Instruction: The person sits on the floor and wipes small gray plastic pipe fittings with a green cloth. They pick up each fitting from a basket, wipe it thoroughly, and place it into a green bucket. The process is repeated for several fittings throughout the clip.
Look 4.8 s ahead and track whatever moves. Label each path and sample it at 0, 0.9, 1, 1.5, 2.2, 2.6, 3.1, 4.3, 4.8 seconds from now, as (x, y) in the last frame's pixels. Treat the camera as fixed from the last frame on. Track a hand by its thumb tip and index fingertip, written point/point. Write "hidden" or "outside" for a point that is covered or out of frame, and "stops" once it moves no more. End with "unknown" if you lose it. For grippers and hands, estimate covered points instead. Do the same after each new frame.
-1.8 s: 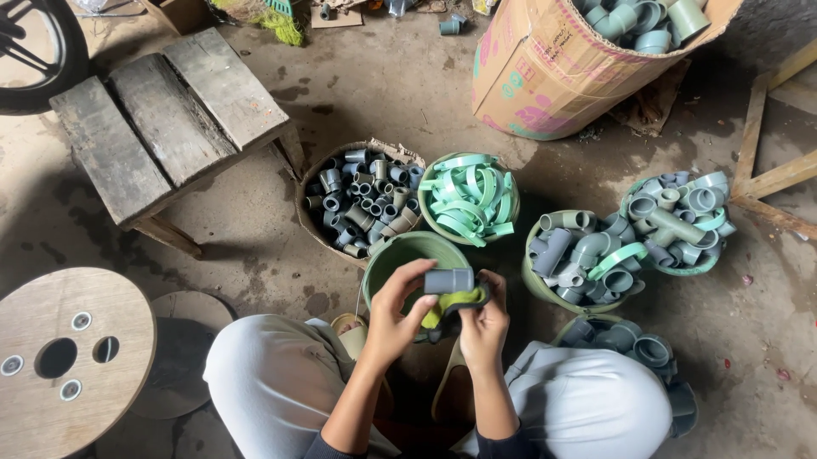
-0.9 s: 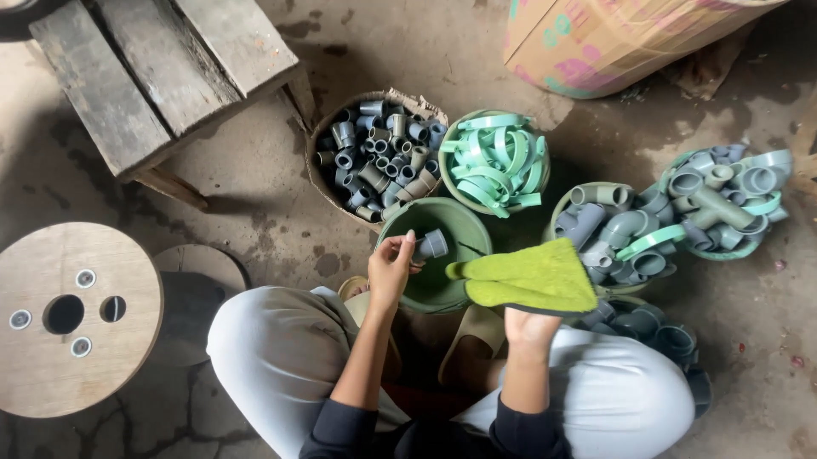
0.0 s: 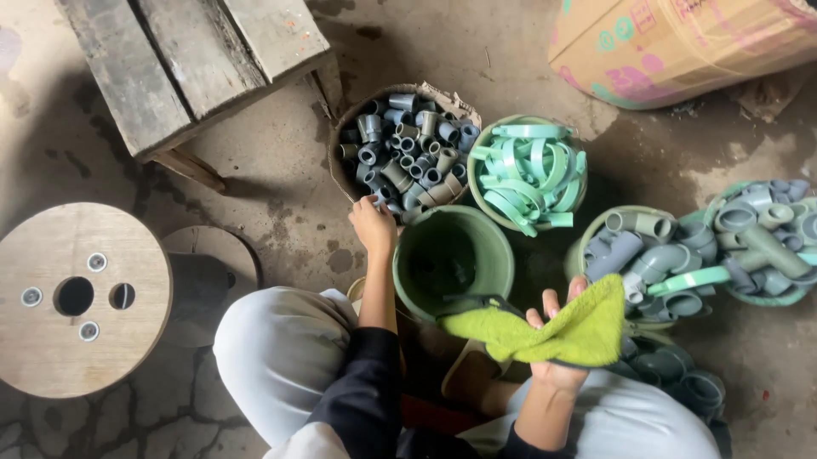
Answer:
green cloth with dark backing: (551, 330) (511, 304) (505, 314) (524, 355) (517, 334) (512, 351) (509, 347) (510, 331) (510, 352)
gray pipe fitting: (380, 204) (464, 234) (484, 268) (502, 340) (511, 326) (493, 325) (496, 326) (487, 332) (491, 342)
left hand: (378, 205)/(375, 199) (442, 225)/(445, 197) (461, 258)/(466, 232) (515, 366)/(504, 327) (500, 352)/(510, 336) (479, 323)/(482, 301) (482, 342)/(484, 301) (504, 369)/(505, 323) (486, 383)/(508, 328)
right hand: (600, 314)/(593, 291) (509, 305)/(517, 287) (502, 313)/(512, 299) (537, 331)/(518, 332) (520, 323)/(511, 334) (507, 336)/(512, 339) (520, 338)/(513, 342) (514, 319)/(503, 326) (499, 338)/(500, 347)

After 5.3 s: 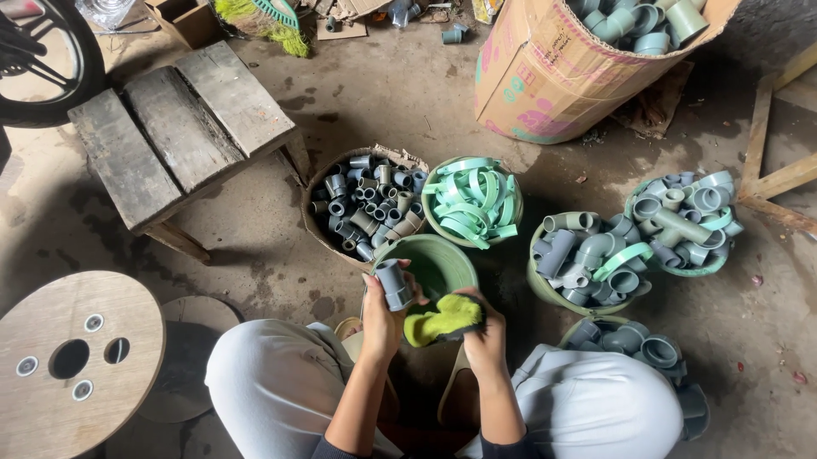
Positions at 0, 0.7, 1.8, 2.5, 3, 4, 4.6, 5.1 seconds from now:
green cloth with dark backing: (446, 320) (452, 312) (461, 306) (468, 310) (459, 316) (472, 309) (460, 309) (458, 316)
gray pipe fitting: (394, 284) (432, 300) (449, 295) (453, 293) (440, 290) (465, 298) (448, 291) (441, 291)
left hand: (364, 275)/(408, 263) (399, 289)/(418, 279) (437, 308)/(442, 276) (439, 303)/(439, 276) (421, 291)/(427, 268) (450, 315)/(449, 281) (431, 298)/(426, 273) (419, 293)/(423, 271)
right hand: (454, 310)/(447, 305) (457, 302)/(453, 294) (456, 299)/(463, 296) (454, 305)/(473, 301) (465, 304)/(471, 296) (474, 300)/(483, 299) (451, 303)/(467, 302) (463, 300)/(462, 298)

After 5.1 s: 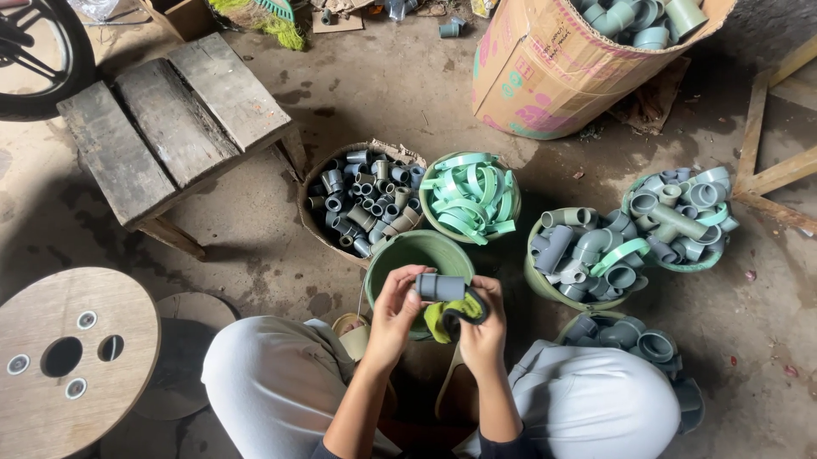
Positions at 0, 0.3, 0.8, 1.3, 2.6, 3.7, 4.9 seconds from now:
green cloth with dark backing: (457, 312) (459, 311) (457, 312) (469, 317) (459, 305) (489, 291) (458, 285)
gray pipe fitting: (440, 288) (445, 292) (443, 306) (439, 302) (443, 304) hidden hidden
left hand: (418, 290)/(422, 268) (433, 303)/(427, 274) (439, 324)/(439, 290) (430, 323)/(422, 278) (450, 318)/(443, 289) (401, 276)/(396, 276) (397, 220)/(405, 208)
right hand: (462, 297)/(461, 295) (446, 302)/(457, 308) (456, 303)/(454, 286) (495, 288)/(485, 275) (467, 291)/(460, 304) (500, 275)/(491, 259) (465, 273)/(468, 271)

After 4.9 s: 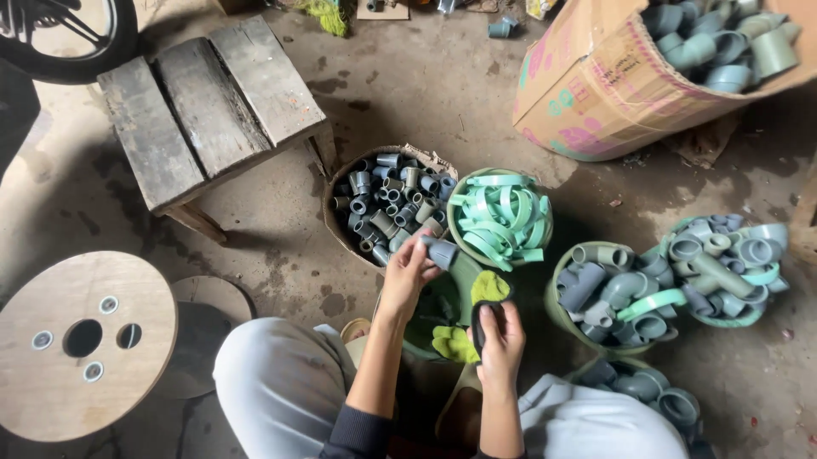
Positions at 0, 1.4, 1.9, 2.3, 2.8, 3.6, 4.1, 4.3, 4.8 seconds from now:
green cloth with dark backing: (477, 319) (475, 356) (470, 349) (483, 353) (480, 354) (475, 354) (465, 361) (484, 351) (475, 351)
gray pipe fitting: (437, 251) (466, 348) (457, 332) (472, 346) (474, 343) (470, 348) (461, 340) (470, 364) (424, 336)
left hand: (423, 244)/(432, 230) (477, 374)/(475, 344) (441, 326)/(452, 317) (469, 371)/(469, 338) (462, 361)/(467, 336) (469, 371)/(473, 340) (448, 357)/(448, 327) (464, 369)/(483, 365) (407, 326)/(428, 298)
right hand: (486, 308)/(489, 305) (495, 331)/(478, 333) (464, 347)/(477, 335) (500, 346)/(490, 338) (487, 350)/(484, 338) (494, 336)/(484, 336) (471, 350)/(473, 334) (498, 330)/(479, 333) (492, 350)/(484, 333)

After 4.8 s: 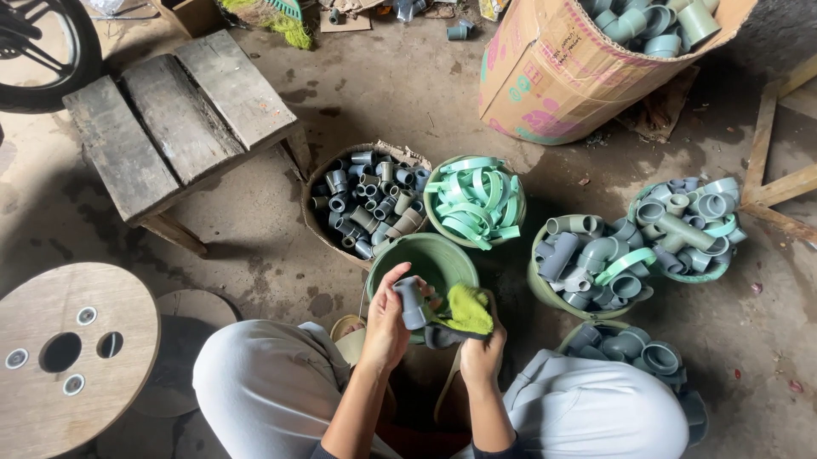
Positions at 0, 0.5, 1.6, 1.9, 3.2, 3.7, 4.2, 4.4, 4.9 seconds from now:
green cloth with dark backing: (461, 315) (428, 317) (455, 318) (465, 309) (464, 318) (463, 323) (460, 318) stops
gray pipe fitting: (410, 302) (416, 309) (437, 301) (451, 301) (447, 298) (460, 303) (455, 304) (462, 309) (454, 298)
left hand: (392, 292)/(410, 267) (388, 292)/(409, 289) (415, 292)/(429, 304) (447, 321)/(442, 291) (421, 304)/(436, 290) (450, 324)/(443, 295) (446, 323)/(444, 294) (453, 323)/(458, 315) (440, 311)/(439, 285)
right hand: (477, 311)/(468, 297) (428, 312)/(429, 305) (459, 309)/(457, 301) (463, 309)/(465, 294) (469, 310)/(478, 288) (482, 304)/(479, 288) (466, 304)/(469, 294) (489, 299)/(484, 287) (456, 307)/(468, 295)

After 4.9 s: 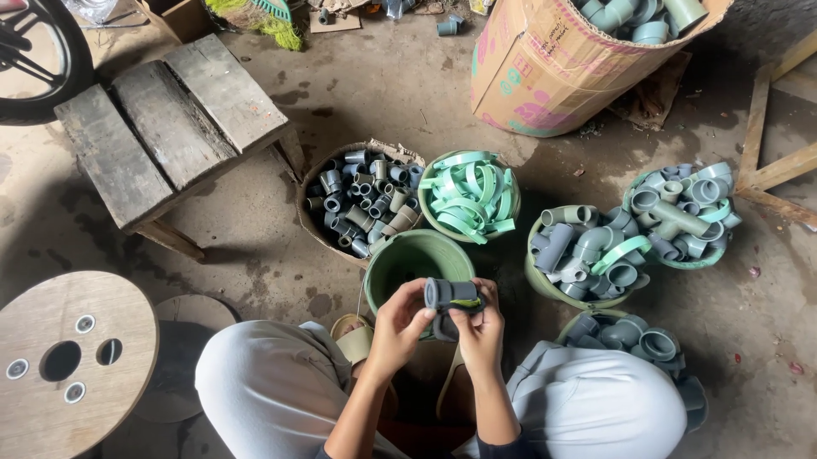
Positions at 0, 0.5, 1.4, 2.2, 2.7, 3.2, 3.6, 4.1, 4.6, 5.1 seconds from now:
green cloth with dark backing: (458, 311) (454, 304) (457, 305) (470, 305) (416, 322) (444, 314) (462, 307) (492, 295) (510, 289) (472, 273)
gray pipe fitting: (448, 293) (433, 292) (440, 292) (414, 302) (405, 313) (430, 297) (448, 306) (423, 274) (418, 284) hidden
left hand: (435, 307)/(433, 281) (417, 290)/(423, 274) (433, 304)/(428, 274) (398, 294)/(411, 265) (379, 310)/(392, 269) (414, 298)/(414, 285) (452, 313)/(455, 309) (413, 282)/(406, 272) (414, 288)/(407, 273) (377, 224)/(378, 223)
right hand: (451, 302)/(462, 290) (450, 299)/(453, 298) (442, 303)/(454, 302) (475, 303)/(480, 278) (423, 327)/(414, 311) (444, 308)/(448, 309) (471, 286)/(460, 294) (529, 293)/(523, 279) (557, 290)/(537, 272) (491, 264)/(471, 257)

